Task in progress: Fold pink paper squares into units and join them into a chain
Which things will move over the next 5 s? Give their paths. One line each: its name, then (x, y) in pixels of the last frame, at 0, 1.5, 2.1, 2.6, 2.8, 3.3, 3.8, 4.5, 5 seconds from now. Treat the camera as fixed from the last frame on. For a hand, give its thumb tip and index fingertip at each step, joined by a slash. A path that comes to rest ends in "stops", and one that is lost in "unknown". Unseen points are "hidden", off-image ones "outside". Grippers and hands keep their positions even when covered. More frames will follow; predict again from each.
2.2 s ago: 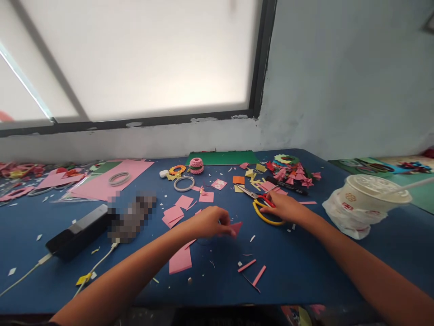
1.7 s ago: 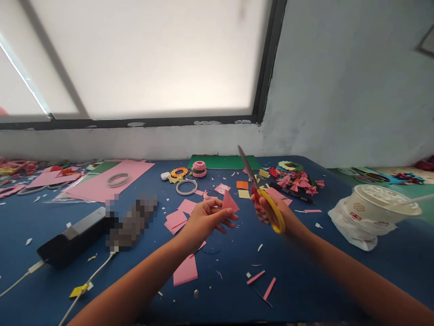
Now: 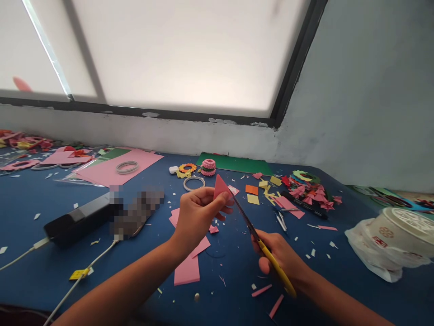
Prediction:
folded pink paper square: (222, 188) (223, 190) (223, 191) (223, 192) (223, 192) (224, 194) (228, 198) (230, 200) (231, 201)
left hand: (230, 192)/(231, 197) (230, 194)/(232, 199) (232, 196)/(233, 200) (231, 196)/(234, 201) (232, 196)/(233, 201) (226, 192)/(229, 198) (230, 197)/(234, 203) (231, 199)/(236, 205) (232, 199)/(238, 205)
right hand: (262, 265)/(261, 251) (263, 270)/(262, 255) (263, 268)/(263, 253) (257, 260)/(263, 256) (252, 251)/(265, 257) (257, 264)/(265, 255) (259, 262)/(263, 259) stops

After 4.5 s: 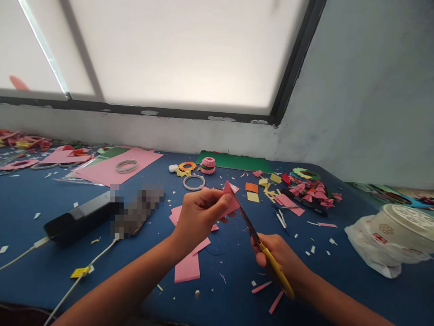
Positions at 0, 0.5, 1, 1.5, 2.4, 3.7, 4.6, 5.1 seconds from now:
scissors with red and yellow handles: (260, 244) (260, 243) (260, 243) (261, 245) (259, 222) (259, 216) stops
folded pink paper square: (230, 198) (231, 198) (231, 199) (236, 207) (232, 204) (241, 241) stops
left hand: (231, 197)/(236, 203) (232, 197)/(238, 203) (232, 196)/(240, 201) (236, 205)/(242, 214) (248, 210)/(240, 213) (236, 238)/(240, 243) (234, 247)/(241, 248) (236, 249)/(238, 248)
right hand: (258, 256)/(260, 259) (257, 258)/(261, 259) (259, 257)/(263, 259) (259, 249)/(260, 258) (256, 227)/(262, 224) (251, 241)/(244, 238) (253, 248)/(242, 247) (251, 249)/(241, 245)

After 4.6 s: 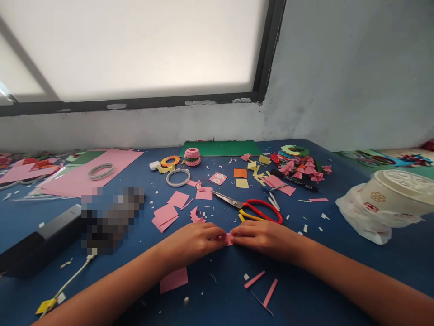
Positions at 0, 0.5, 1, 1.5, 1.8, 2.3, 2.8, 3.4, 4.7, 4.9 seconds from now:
folded pink paper square: (229, 239) (230, 239) (230, 239) (229, 239) (230, 238) (229, 233) (231, 230) (230, 230) (236, 211) (237, 213)
left hand: (221, 246)/(230, 244) (223, 248)/(227, 244) (225, 247)/(226, 244) (215, 251)/(229, 244) (221, 244)/(221, 245) (233, 231)/(226, 236) (228, 231)/(230, 235) (227, 231)/(227, 235) (228, 214)/(231, 214) (229, 217)/(232, 208)
right hand: (241, 243)/(231, 243) (240, 243)/(230, 240) (240, 245)/(230, 242) (246, 243)/(230, 240) (242, 241)/(235, 238) (231, 232)/(230, 235) (232, 229)/(233, 238) (235, 227)/(234, 227) (248, 214)/(240, 211) (242, 218)/(236, 224)

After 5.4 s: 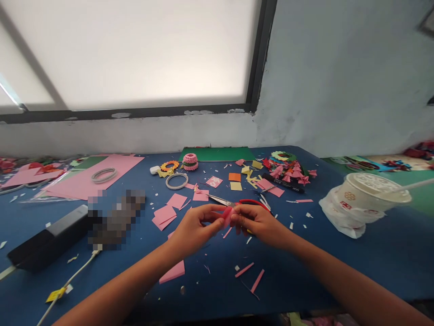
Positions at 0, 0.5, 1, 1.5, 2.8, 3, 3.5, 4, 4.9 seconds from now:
folded pink paper square: (228, 216) (234, 242) (228, 246) stops
left hand: (228, 220)/(231, 209) (226, 235)/(217, 241) (220, 239)/(220, 240) (224, 246)/(224, 249) (226, 246)/(226, 247) (226, 247)/(225, 248) (226, 249)/(223, 251) (225, 249)/(224, 251) (227, 261)/(226, 251)
right hand: (229, 216)/(230, 226) (233, 233)/(241, 242) (233, 237)/(235, 242) (236, 243)/(227, 243) (235, 244)/(229, 245) (235, 245)/(229, 246) (234, 246)/(229, 247) (232, 246)/(232, 250) (237, 254)/(236, 257)

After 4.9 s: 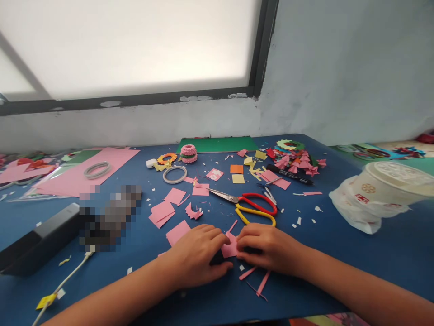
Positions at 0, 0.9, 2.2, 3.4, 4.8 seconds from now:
left hand: (229, 262)/(228, 251) (230, 248)/(229, 252) (215, 263)/(220, 263) (221, 248)/(225, 251) (229, 247)/(231, 251)
right hand: (240, 254)/(239, 256) (234, 241)/(241, 247) (237, 246)/(238, 246) (228, 242)/(240, 241) (235, 240)/(233, 244)

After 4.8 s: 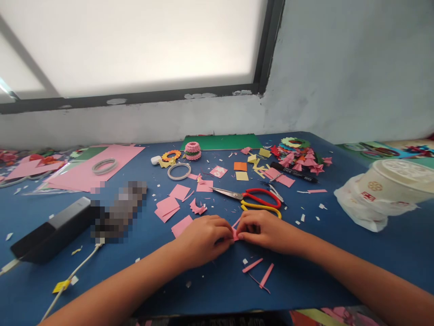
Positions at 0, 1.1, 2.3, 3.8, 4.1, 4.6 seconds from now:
folded pink paper square: (235, 235) (233, 234) (235, 244) (235, 246) stops
left hand: (232, 241)/(234, 244) (236, 242)/(231, 231) (228, 245)/(229, 250) (226, 243)/(230, 245) (227, 245)/(230, 247) (230, 250)/(226, 253)
right hand: (238, 234)/(236, 238) (236, 240)/(237, 235) (242, 242)/(240, 246) (243, 243)/(241, 245) (246, 247)/(241, 249) (247, 247)/(246, 252)

